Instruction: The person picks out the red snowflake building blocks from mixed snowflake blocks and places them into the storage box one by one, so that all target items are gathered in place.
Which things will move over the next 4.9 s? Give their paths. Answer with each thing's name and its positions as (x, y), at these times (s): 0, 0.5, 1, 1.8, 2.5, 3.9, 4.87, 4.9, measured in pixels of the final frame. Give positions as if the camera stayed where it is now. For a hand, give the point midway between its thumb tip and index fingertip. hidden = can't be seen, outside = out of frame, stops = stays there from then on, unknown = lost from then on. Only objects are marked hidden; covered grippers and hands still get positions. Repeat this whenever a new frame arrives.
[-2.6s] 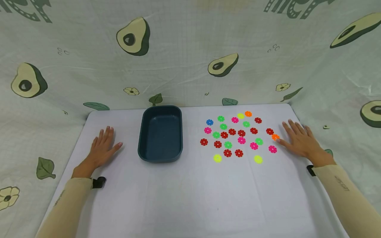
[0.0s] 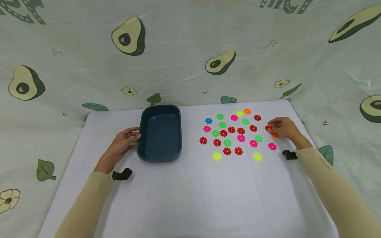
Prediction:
red snowflake block: (268, 128) (268, 128) (263, 127) (237, 124) (210, 125) (171, 125) (154, 123) (153, 123)
right hand: (273, 128) (272, 128) (268, 126) (239, 123) (212, 124) (171, 124) (153, 123) (153, 123)

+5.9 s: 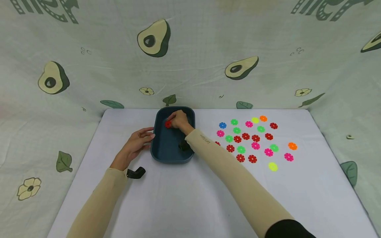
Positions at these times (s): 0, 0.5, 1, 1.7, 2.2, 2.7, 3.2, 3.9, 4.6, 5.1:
right hand: (169, 123) (169, 121) (168, 116) (189, 117) (211, 125) (240, 134) (263, 137) (278, 136) (276, 134) (271, 135)

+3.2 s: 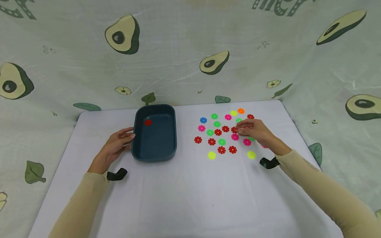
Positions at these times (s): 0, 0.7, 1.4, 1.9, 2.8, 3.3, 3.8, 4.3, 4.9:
red snowflake block: (246, 128) (246, 128) (246, 128) (245, 127) (243, 126) (228, 123) (206, 121) (186, 122) (169, 121)
right hand: (240, 129) (254, 127) (252, 126) (248, 126) (246, 125) (231, 121) (208, 120) (187, 121) (169, 120)

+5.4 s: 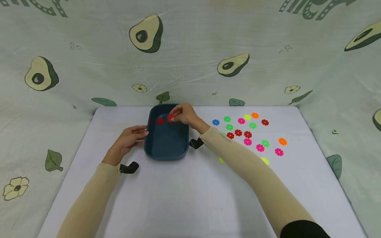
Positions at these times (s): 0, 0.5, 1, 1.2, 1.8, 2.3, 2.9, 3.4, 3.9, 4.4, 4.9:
red snowflake block: (170, 118) (162, 121) (160, 124) (160, 125) stops
right hand: (171, 117) (163, 120) (161, 125) (161, 125) (160, 127) (162, 124) (173, 118) (196, 117) (218, 124) (241, 126) (261, 124)

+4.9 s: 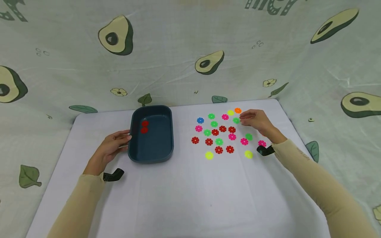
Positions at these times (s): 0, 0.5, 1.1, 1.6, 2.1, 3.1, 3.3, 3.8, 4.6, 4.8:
red snowflake block: (247, 117) (247, 117) (247, 117) (247, 116) (246, 116) (238, 114) (231, 113) (212, 114) (177, 117) (170, 119)
right hand: (243, 119) (253, 116) (254, 115) (252, 115) (250, 115) (242, 112) (234, 112) (214, 112) (179, 116) (170, 118)

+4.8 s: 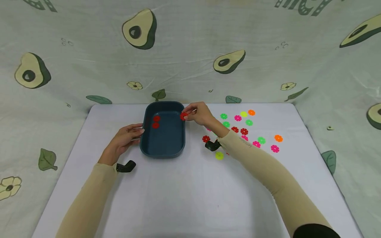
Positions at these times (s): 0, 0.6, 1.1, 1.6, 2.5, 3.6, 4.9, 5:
red snowflake block: (184, 116) (168, 117) (157, 125) (155, 129) (153, 132) stops
right hand: (184, 115) (168, 117) (157, 124) (155, 129) (154, 130) (196, 123) (251, 130) (251, 130)

